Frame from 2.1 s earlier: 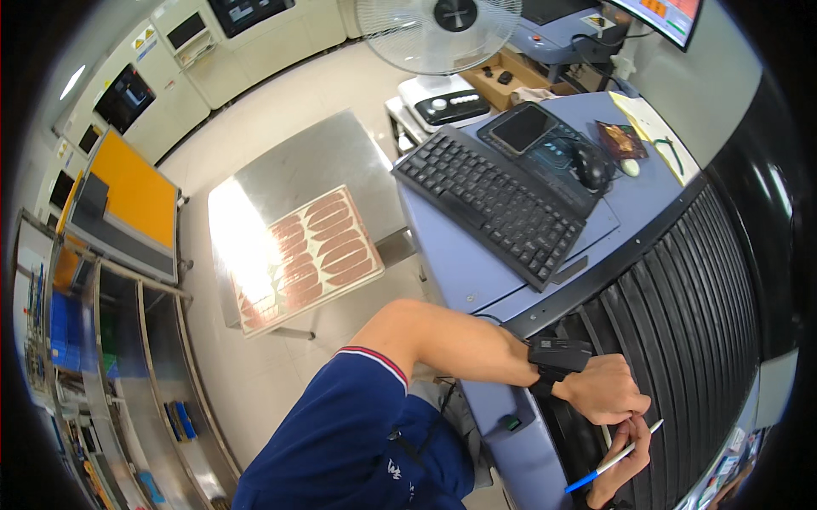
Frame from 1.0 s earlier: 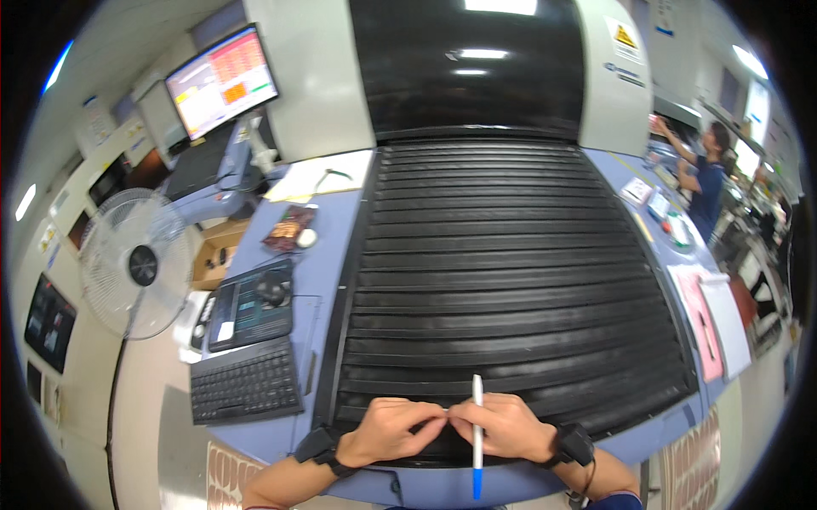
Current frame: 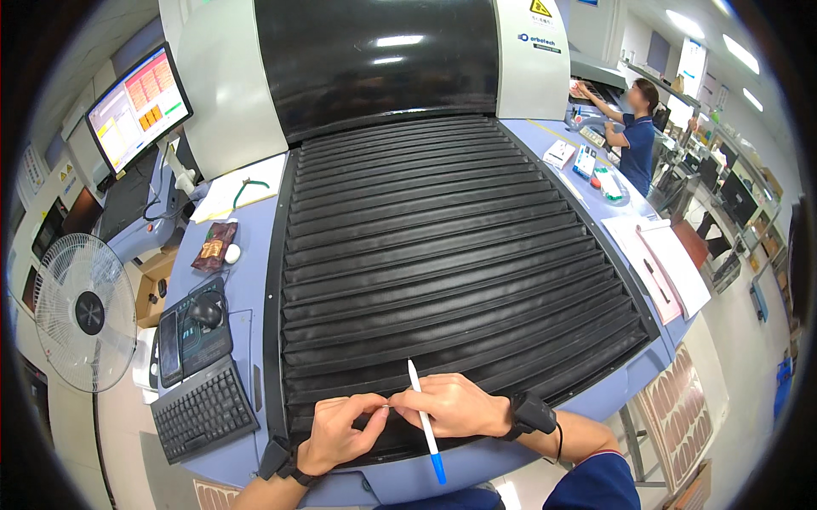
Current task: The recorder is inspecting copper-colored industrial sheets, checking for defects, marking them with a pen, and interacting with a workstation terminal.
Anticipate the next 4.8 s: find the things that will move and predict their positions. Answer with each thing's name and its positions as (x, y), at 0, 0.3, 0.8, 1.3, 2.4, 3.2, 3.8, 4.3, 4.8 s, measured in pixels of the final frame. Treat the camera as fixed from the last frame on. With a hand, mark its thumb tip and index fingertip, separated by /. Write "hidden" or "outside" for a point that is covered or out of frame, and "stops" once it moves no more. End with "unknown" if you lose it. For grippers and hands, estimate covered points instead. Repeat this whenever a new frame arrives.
white pen with blue cap: (425, 422) (426, 422) (440, 406) (456, 383) (487, 354) (501, 360) (482, 370) (482, 320) (478, 291)
left hand: (385, 410)/(380, 402) (385, 409)/(382, 403) (383, 405)/(377, 402) (388, 395)/(383, 394) (434, 491)/(433, 481) (436, 496)/(432, 489) (423, 476)/(418, 470) (307, 406)/(309, 399) (343, 335)/(322, 317)
right hand: (402, 413)/(396, 401) (404, 414)/(396, 402) (415, 397)/(406, 385) (430, 365)/(424, 356) (442, 318)/(437, 309) (484, 353)/(478, 337) (449, 336)/(444, 327) (452, 297)/(447, 293) (456, 290)/(462, 260)

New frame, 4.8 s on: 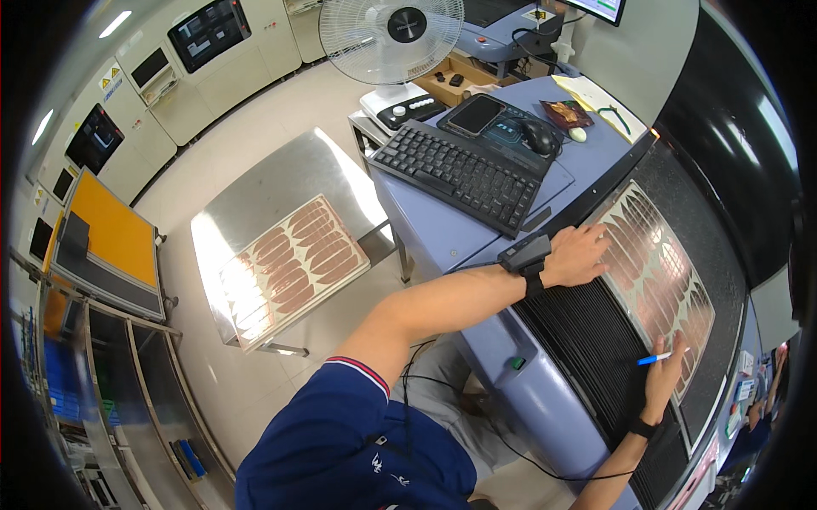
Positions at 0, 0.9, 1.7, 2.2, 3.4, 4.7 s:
white pen with blue cap: (664, 356) (623, 489) (633, 443) (633, 444) (630, 479) outside
copper-patterned sheet: (657, 280) (569, 274) (529, 292) (524, 291) (253, 239) (394, 284)
left hand: (601, 270)/(603, 245) (469, 313)/(474, 304) (390, 241)/(403, 224) (376, 233)/(395, 225) (218, 309)/(222, 302) (341, 212)/(350, 219)
right hand: (662, 338)/(677, 330) (639, 461)/(658, 426) (622, 413)/(620, 414) (620, 418)/(617, 419) (635, 458)/(628, 460) outside

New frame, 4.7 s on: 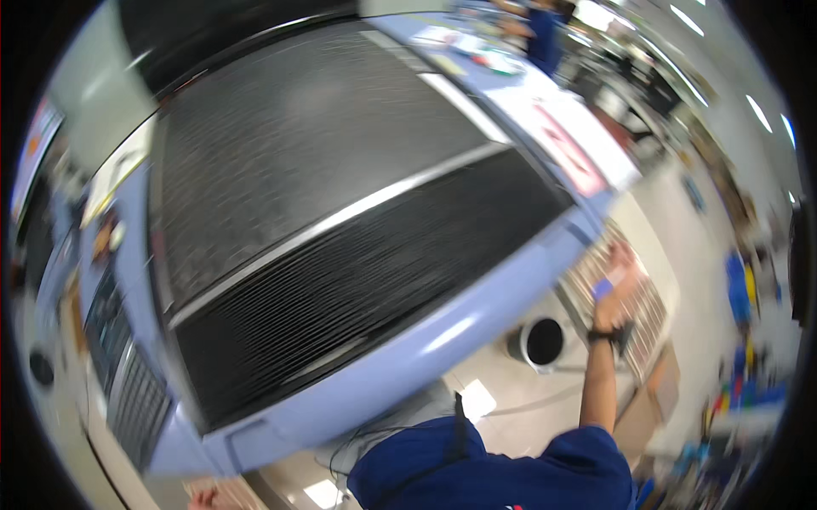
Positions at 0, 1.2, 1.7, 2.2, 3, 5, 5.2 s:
white pen with blue cap: (614, 278) (692, 390) (693, 303) (333, 213) (329, 257) (314, 321) (309, 319)
copper-patterned sheet: (227, 497) hidden outside stops
copper-patterned sheet: (625, 300) (740, 263) (644, 47) (241, 170) (236, 191) hidden hidden
left hand: (189, 495)/(194, 485) (185, 423)/(199, 423) (189, 424)/(200, 421) (195, 421)/(203, 419) (154, 435)/(143, 431) (279, 320)/(274, 314) (274, 316)/(269, 308)
right hand: (617, 256)/(626, 246) (698, 342)/(702, 339) (695, 205)/(707, 170) (316, 206)/(301, 192) (309, 273)/(302, 231) (294, 313)/(259, 285) (288, 311)/(256, 284)

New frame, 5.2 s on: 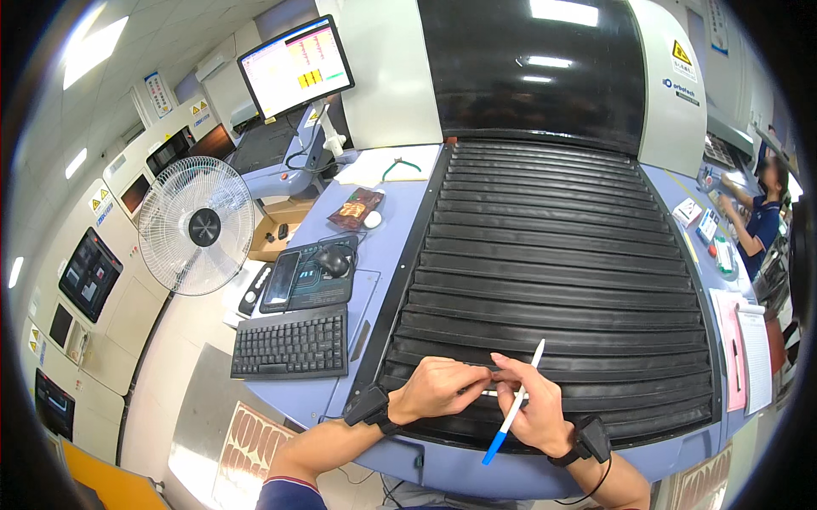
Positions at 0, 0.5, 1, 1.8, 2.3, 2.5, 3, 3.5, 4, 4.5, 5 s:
white pen with blue cap: (516, 403) (512, 402) (515, 407) (551, 395) (551, 395) (550, 395) (551, 393) (536, 400) (518, 404) (539, 384) (594, 333)
left hand: (481, 382)/(485, 376) (480, 382)/(484, 374) (484, 386)/(487, 379) (500, 380)/(490, 379) (500, 386)/(493, 384) (502, 385)/(494, 383) (499, 381)/(488, 381) (495, 384)/(491, 380) (484, 387)/(486, 385) (470, 367)/(465, 363) (433, 315)/(421, 291)
right hand: (502, 388)/(500, 357) (499, 388)/(498, 357) (501, 392)/(498, 360) (532, 371)/(531, 345) (532, 373)/(530, 347) (532, 373)/(529, 348) (532, 372)/(532, 345) (520, 380)/(517, 356) (505, 386)/(501, 358) (524, 366)/(524, 338) (583, 311)/(588, 293)

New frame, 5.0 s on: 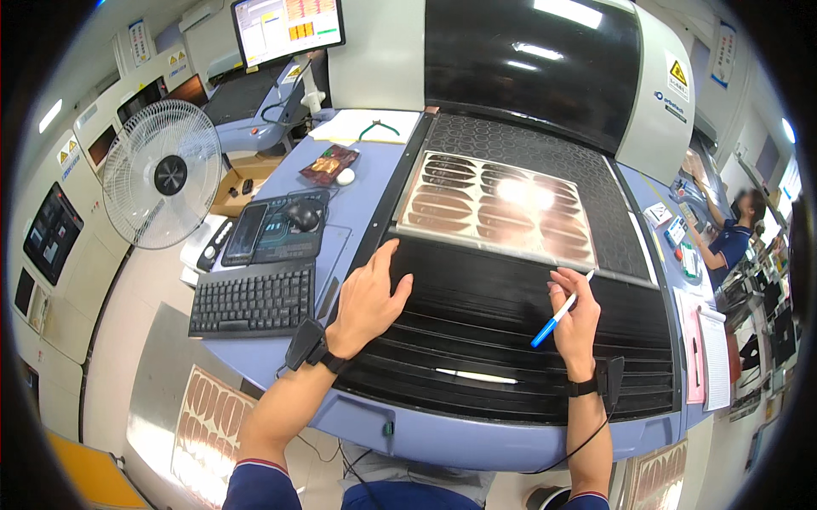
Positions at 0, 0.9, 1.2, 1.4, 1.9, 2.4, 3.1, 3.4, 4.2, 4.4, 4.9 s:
white pen with blue cap: (564, 309) (585, 301) (592, 299) (555, 314) (519, 344) (510, 340) (515, 348) (514, 369) (504, 383) (500, 388) (495, 386)
copper-patterned sheet: (500, 207) (587, 180) (482, 244) (502, 247) (499, 252) (504, 252) (517, 226) (517, 226) hidden hidden hidden
left hand: (403, 275)/(392, 250) (475, 311)/(470, 262) (452, 300)/(434, 261) (450, 299)/(432, 260) (412, 301)/(393, 278) (258, 312)/(238, 290) (432, 311)/(442, 291) (453, 351)/(460, 337) (453, 361)/(462, 351) (454, 363)/(461, 354) (455, 368)/(457, 361)
right hand: (555, 286)/(561, 269) (652, 220)/(647, 207) (553, 285)/(538, 280) (537, 297)/(543, 277) (493, 338)/(510, 303) (492, 335)/(508, 306) (498, 331)/(504, 304) (491, 353)/(493, 312) (487, 371)/(480, 331) (484, 376)/(476, 344) (478, 373)/(472, 346)

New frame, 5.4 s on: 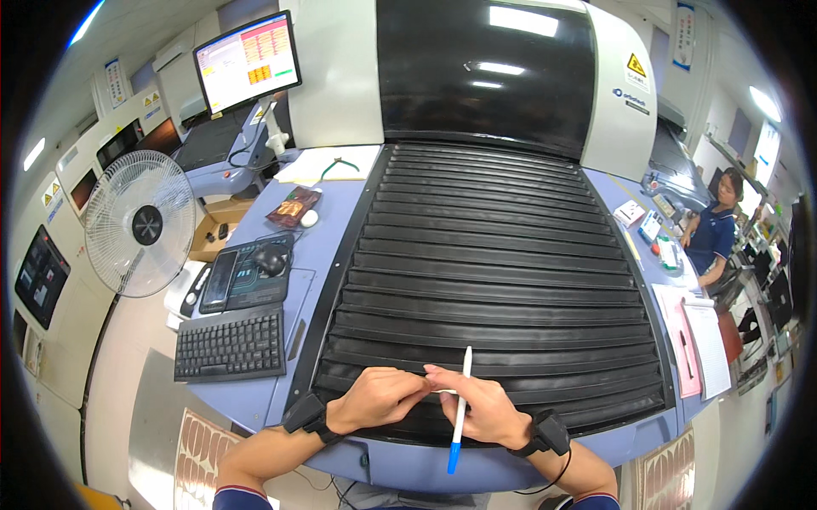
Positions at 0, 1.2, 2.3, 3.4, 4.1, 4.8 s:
white pen with blue cap: (461, 411) (446, 413) (461, 418) (464, 402) (516, 362) (524, 332)
copper-patterned sheet: (461, 183) (461, 183) (461, 183) (461, 183) (461, 183) (467, 271)
left hand: (424, 395)/(427, 388) (413, 394)/(404, 398) (415, 396)/(422, 388) (410, 378)/(407, 373) (374, 333)/(369, 315) (380, 324)/(366, 297)
right hand: (446, 396)/(431, 374) (432, 405)/(423, 377) (446, 411)/(433, 383) (452, 390)/(444, 366) (506, 343)/(501, 319) (504, 340)/(510, 295)

